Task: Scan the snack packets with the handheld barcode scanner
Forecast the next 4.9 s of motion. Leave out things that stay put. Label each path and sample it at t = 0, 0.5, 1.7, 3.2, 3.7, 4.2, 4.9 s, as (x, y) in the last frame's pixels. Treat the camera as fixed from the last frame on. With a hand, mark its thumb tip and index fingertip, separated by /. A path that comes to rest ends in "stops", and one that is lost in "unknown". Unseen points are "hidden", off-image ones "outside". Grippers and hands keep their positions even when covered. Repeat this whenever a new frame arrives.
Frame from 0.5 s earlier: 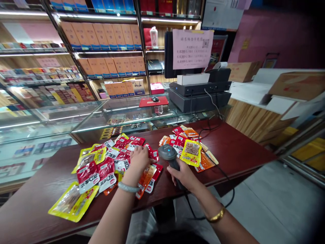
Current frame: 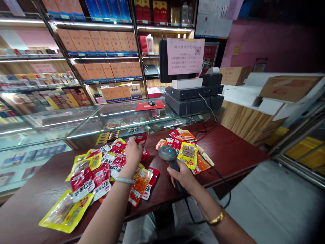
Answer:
gray handheld barcode scanner: (170, 159) (172, 156) (175, 160) (170, 166) (173, 165) stops
red and white snack packet: (140, 140) (150, 148) (180, 145) stops
orange snack packet: (142, 182) (142, 182) hidden (148, 156) (157, 151) (171, 143) (188, 137)
left hand: (142, 141)/(137, 139) (154, 149)/(151, 145) (157, 161)/(154, 152) (153, 164)/(149, 162) (160, 160)/(156, 158) (171, 148)/(172, 150) (142, 169)/(139, 171)
right hand: (166, 169)/(170, 167) (167, 167)/(171, 166) (170, 171)/(174, 171) (166, 178)/(169, 176) (168, 177)/(172, 176) (171, 177)/(176, 176) (171, 177)/(174, 175)

